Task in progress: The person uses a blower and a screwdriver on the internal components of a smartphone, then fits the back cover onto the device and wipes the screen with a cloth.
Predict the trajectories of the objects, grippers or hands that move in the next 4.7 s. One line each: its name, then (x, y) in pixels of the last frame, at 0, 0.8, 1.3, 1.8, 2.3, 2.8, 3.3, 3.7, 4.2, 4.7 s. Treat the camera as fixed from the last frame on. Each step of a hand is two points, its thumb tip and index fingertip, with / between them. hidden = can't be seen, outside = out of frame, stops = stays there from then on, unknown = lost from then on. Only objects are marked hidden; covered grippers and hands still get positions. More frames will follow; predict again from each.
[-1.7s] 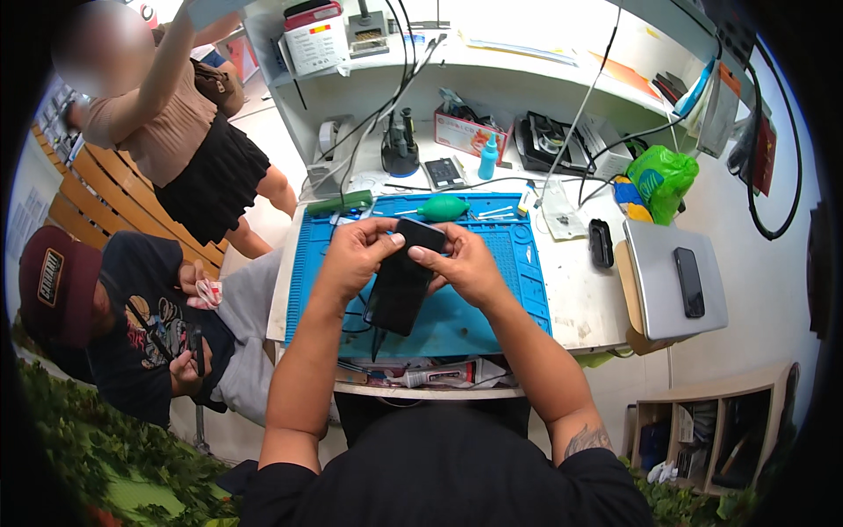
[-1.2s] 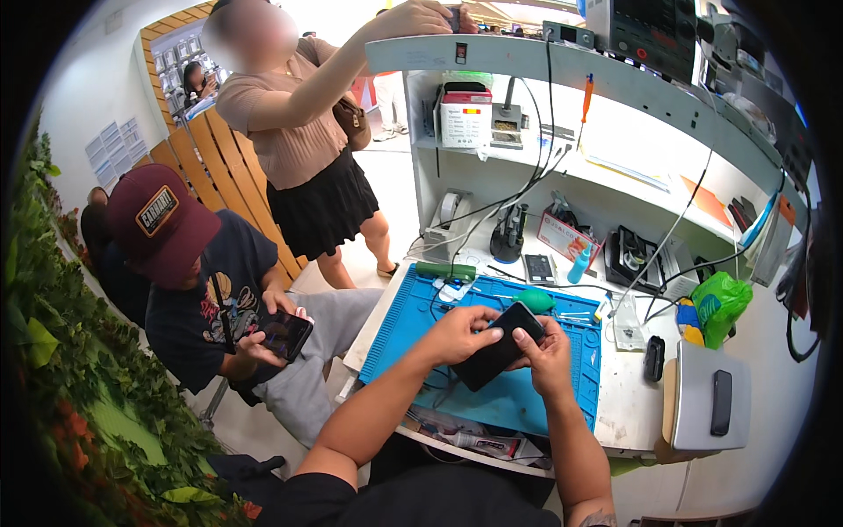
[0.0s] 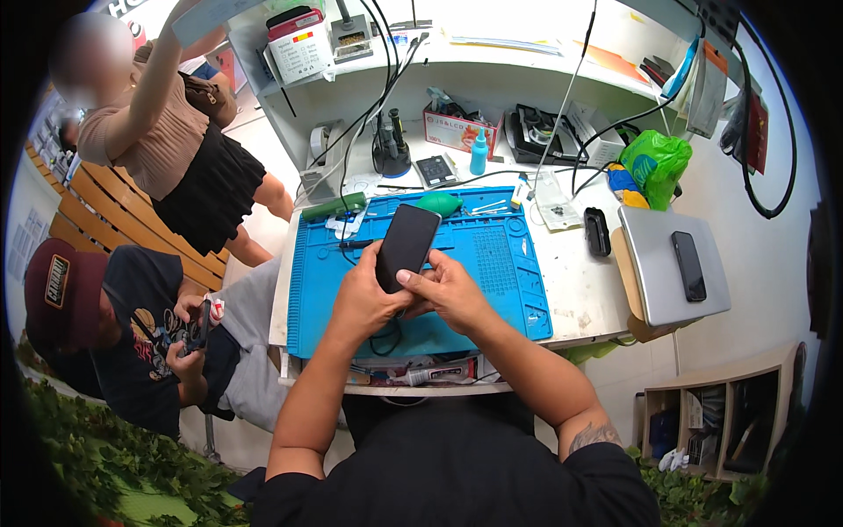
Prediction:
lavender smartphone: (407, 249) (394, 261) (394, 254) (412, 254) (427, 252) (423, 260) (426, 263) (357, 248) (417, 290) (421, 292)
black charging cable: (382, 347) (371, 338) (369, 336) (377, 341) (389, 341) (371, 332) (373, 337) (277, 295) (285, 290) hidden
left hand: (424, 288)/(393, 246) (395, 290)/(364, 223) (397, 282)/(362, 212) (398, 303)/(369, 248) (407, 307)/(390, 259) (387, 287)/(392, 284) (391, 285)/(397, 278) (321, 244)/(333, 242) (388, 278)/(388, 274) (371, 281)/(372, 273)
right hand: (403, 271)/(399, 261) (410, 290)/(411, 257) (416, 277)/(418, 246) (423, 262)/(422, 239) (424, 263)/(431, 232) (420, 272)/(427, 235) (419, 274)/(427, 240) (443, 306)/(441, 311) (629, 357)/(630, 348) (643, 341)/(641, 334)

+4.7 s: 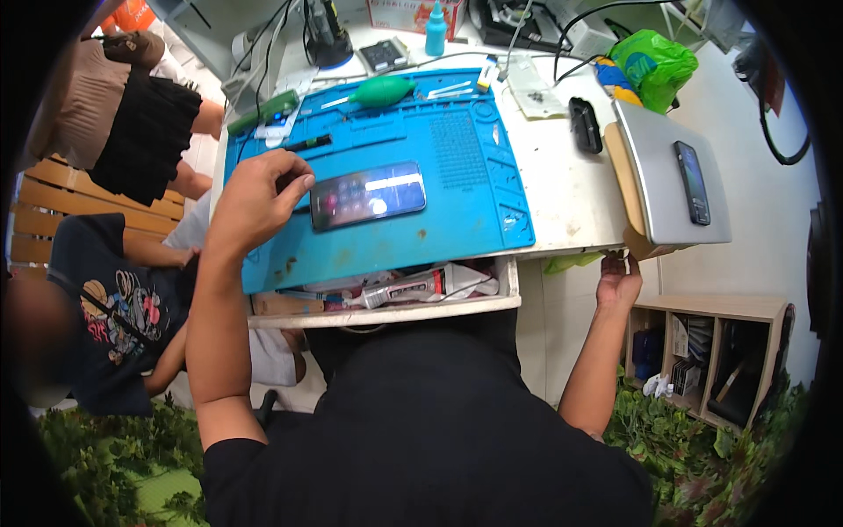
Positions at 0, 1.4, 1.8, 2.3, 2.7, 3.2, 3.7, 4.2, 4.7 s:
white cleaning cloth: (466, 279) (453, 302) (427, 298) (410, 318) (380, 284) (335, 232) (297, 158) (332, 158) (325, 153)
light blue squeeze bottle: (436, 32) (436, 32) (436, 32) (436, 32) (436, 32) (424, 17) (401, 127) (410, 119) (447, 121)
left hand: (307, 189)/(308, 179) (432, 315)/(434, 313) (414, 280)/(408, 277) (425, 324)/(444, 274) (371, 272)/(376, 264) (304, 213)/(327, 202) (257, 166)/(275, 145) (295, 158)/(326, 135) (294, 157)/(320, 135)
right hand: (633, 256)/(630, 248) (476, 308)/(478, 310) (439, 307)/(431, 286) (421, 298)/(434, 294) (419, 60)/(448, 40) (411, 29)/(431, 14) (434, 143)/(420, 108) (455, 116)/(436, 100) (491, 121)/(475, 110)

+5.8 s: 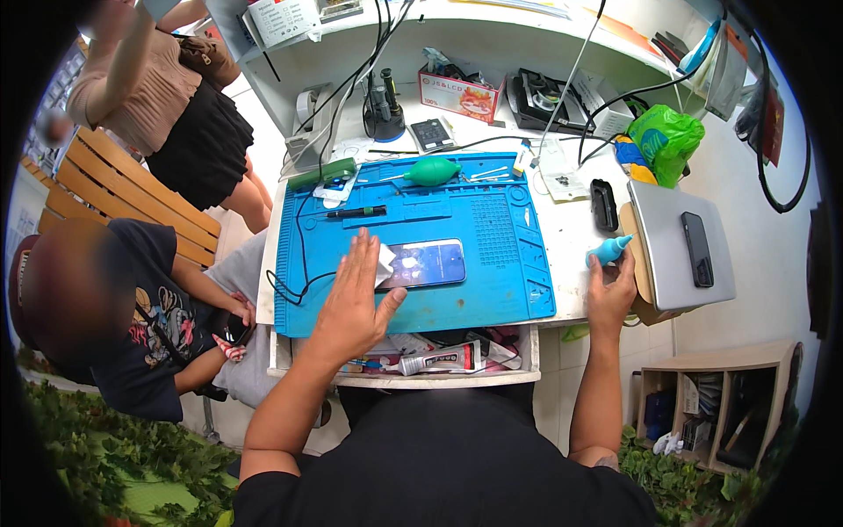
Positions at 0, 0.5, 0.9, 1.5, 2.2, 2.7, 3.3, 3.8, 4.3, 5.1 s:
white cleaning cloth: (378, 262) (407, 243) (378, 254) (446, 252) (409, 268) (382, 269) (417, 256) (393, 275) (384, 279) (390, 271)
left hand: (406, 295)/(373, 237) (471, 306)/(428, 237) (447, 314)/(410, 246) (474, 323)/(445, 248) (437, 345)/(402, 269) (426, 339)/(374, 265) (455, 325)/(420, 257) (384, 277)/(386, 264) (381, 283)/(378, 271) (386, 288)/(395, 279)
right hand: (595, 257)/(621, 239) (573, 317)/(595, 308) (543, 312)/(557, 299) (491, 301)/(477, 279) (484, 298)/(471, 274) (466, 289)/(468, 258) (456, 290)/(458, 240) (456, 280)/(452, 241) (458, 274)/(448, 234) (462, 284)/(444, 276)

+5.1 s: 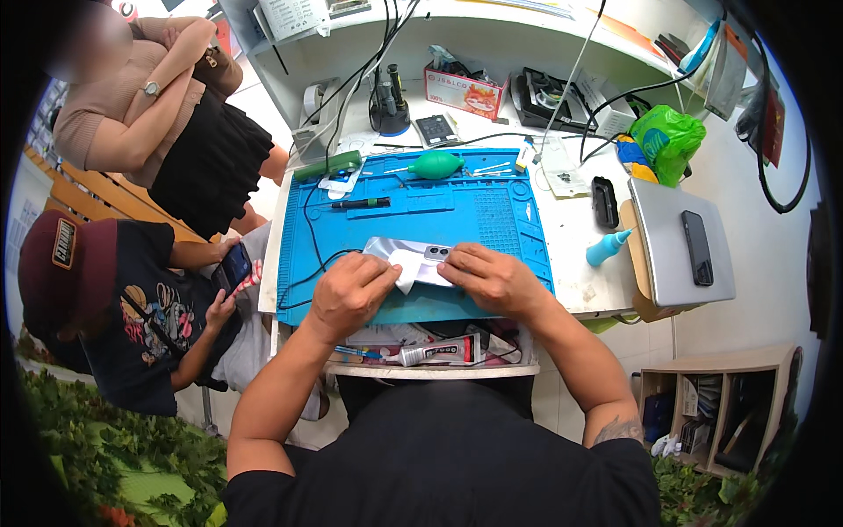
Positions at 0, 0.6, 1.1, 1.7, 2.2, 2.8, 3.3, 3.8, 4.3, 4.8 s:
white cleaning cloth: (393, 261) (372, 252) (387, 246) (368, 252) (391, 245) (442, 264) (442, 258) (446, 254) (453, 256) (459, 248)
left hand: (389, 279)/(398, 269) (409, 307)/(381, 248) (441, 315)/(408, 248) (419, 317)/(380, 250) (440, 310)/(410, 247) (435, 258)/(435, 252) (440, 250)/(442, 244) (447, 251)/(452, 244) (441, 256)/(444, 250) (460, 261)/(451, 261)
right hand: (464, 277)/(446, 268) (458, 295)/(459, 253) (452, 298)/(462, 240) (453, 297)/(463, 240) (451, 297)/(462, 238) (453, 296)/(466, 235) (456, 295)/(469, 231) (458, 296)/(477, 226) (455, 296)/(490, 216) (455, 295)/(489, 214)

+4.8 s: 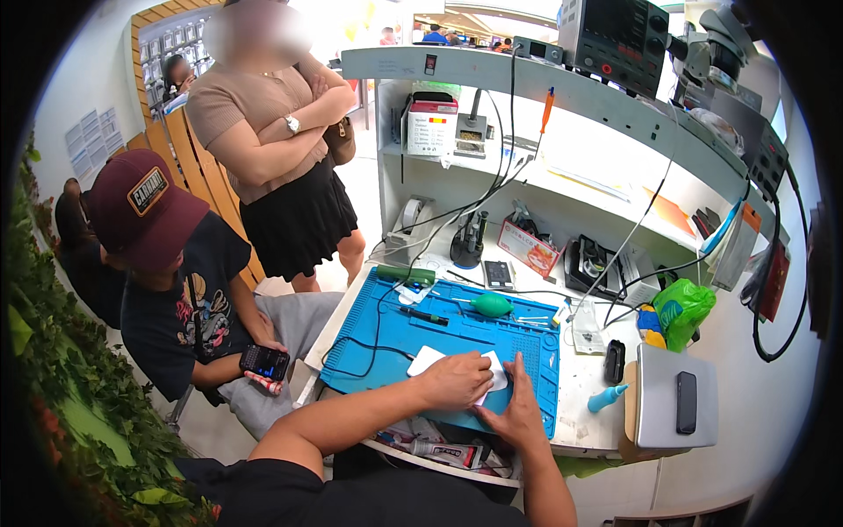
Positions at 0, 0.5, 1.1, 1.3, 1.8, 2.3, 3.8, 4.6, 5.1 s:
white cleaning cloth: (490, 375) (498, 378) (490, 395) (486, 411) (437, 396) (453, 379) (460, 367) (475, 402) (429, 372)
left hand: (487, 386)/(480, 384) (497, 399)/(493, 389) (483, 422)/(489, 403) (473, 437)/(479, 420) (448, 446)/(445, 385) (463, 452)/(459, 378) (474, 440)/(470, 363) (472, 402)/(476, 394) (417, 370)/(431, 361)
right hand: (474, 411)/(522, 355) (483, 411)/(523, 356) (476, 423)/(511, 359) (478, 423)/(513, 362) (468, 423)/(504, 362) (469, 420)/(505, 360) (471, 420)/(508, 359) (474, 409)/(493, 362) (481, 391)/(510, 345)

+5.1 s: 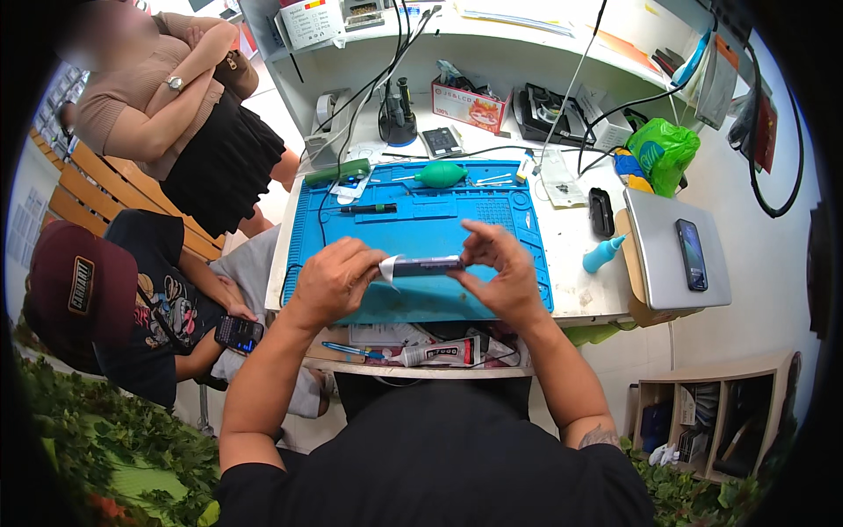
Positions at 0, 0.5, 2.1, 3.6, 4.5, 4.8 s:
lavender smartphone: (419, 266) (427, 255) (423, 264) (468, 243) (346, 240) (332, 249)
white cleaning cloth: (389, 270) (393, 280) hidden (376, 284) stops
black charging cable: (287, 278) (297, 271) (295, 280) (324, 287) (292, 268) (292, 268)
left hand: (373, 273)/(383, 257) (373, 280)/(391, 267) (450, 312)/(413, 228) (378, 243)/(375, 226) (343, 252)/(391, 242) (299, 262)/(364, 252)
right hand: (452, 274)/(467, 212) (477, 229)/(446, 230) (476, 241)/(447, 239) (521, 200)/(482, 203) (397, 282)/(388, 265) (402, 322)/(396, 302)

